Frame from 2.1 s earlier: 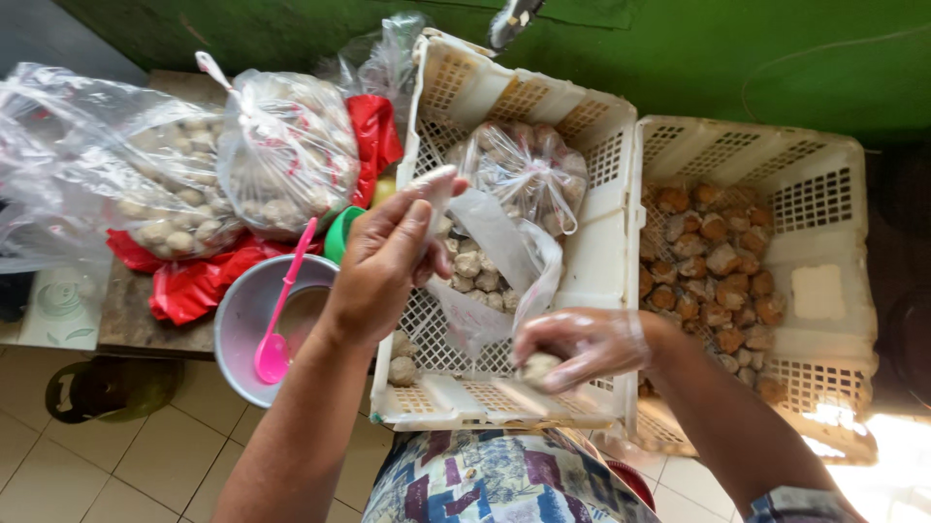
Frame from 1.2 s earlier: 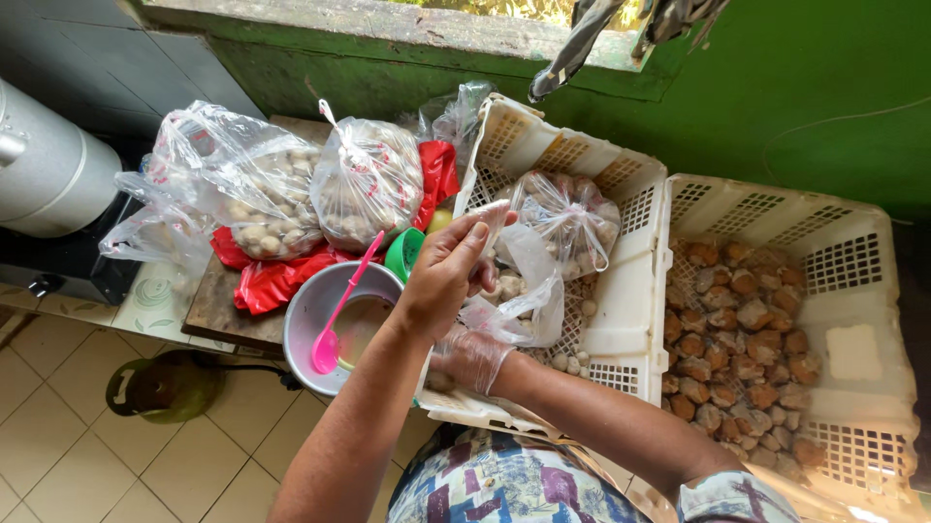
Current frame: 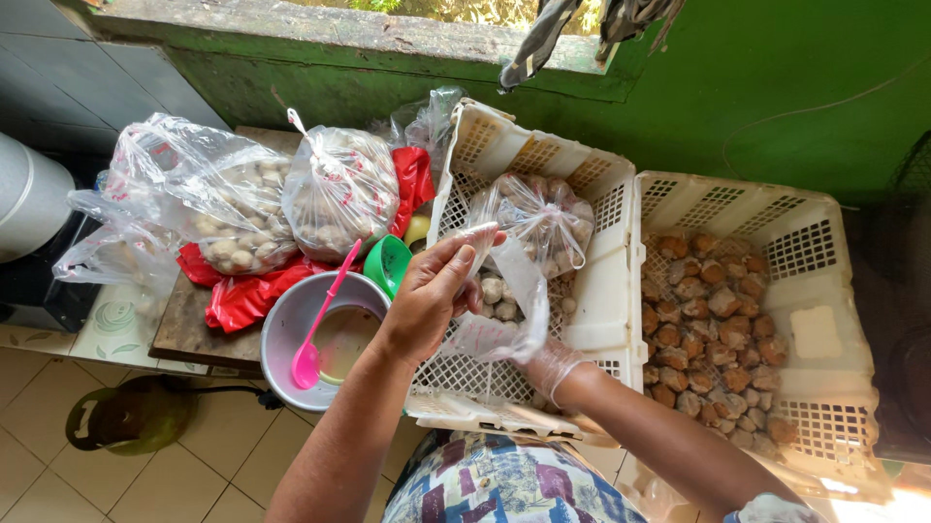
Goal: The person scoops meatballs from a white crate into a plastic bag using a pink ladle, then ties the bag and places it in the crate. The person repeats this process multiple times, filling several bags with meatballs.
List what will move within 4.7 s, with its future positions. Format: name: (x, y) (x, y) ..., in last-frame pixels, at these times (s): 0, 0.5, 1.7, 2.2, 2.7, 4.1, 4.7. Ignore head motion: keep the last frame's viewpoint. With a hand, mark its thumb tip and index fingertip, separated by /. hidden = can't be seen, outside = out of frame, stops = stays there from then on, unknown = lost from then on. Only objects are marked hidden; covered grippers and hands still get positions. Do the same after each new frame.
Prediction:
open clear plastic bag of meatballs: (502, 301) (498, 306) (509, 388) (509, 386) (508, 385) (455, 399) (460, 384)
knotted clear bag of brownish meatballs: (535, 224) (535, 224) (535, 224) (519, 229) (561, 192) (533, 237) (533, 237)
left hand: (469, 251)/(493, 231) (449, 259)/(475, 239) (478, 495)/(491, 481) unknown
right hand: (483, 325)/(467, 320) (523, 418)/(508, 407) (588, 469)/(581, 445) (534, 234)/(536, 214) (595, 155)/(590, 160) (737, 347)/(734, 324) (738, 367)/(728, 369)

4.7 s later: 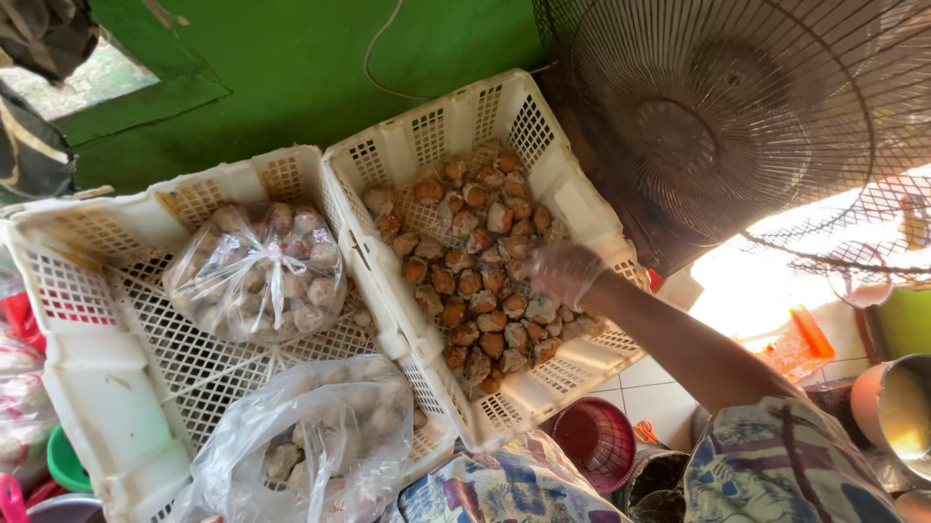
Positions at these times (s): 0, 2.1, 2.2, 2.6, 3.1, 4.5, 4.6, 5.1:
open clear plastic bag of meatballs: (313, 440) hidden (308, 443) (310, 438) (310, 430) (263, 485) (260, 492) (274, 458)
right hand: (534, 255)/(532, 258) (587, 315)/(575, 290) (587, 326)/(572, 296) (551, 329)/(543, 293) (417, 244)/(400, 209) (384, 279)/(384, 249) (340, 373)/(340, 360) (406, 419)/(440, 382)

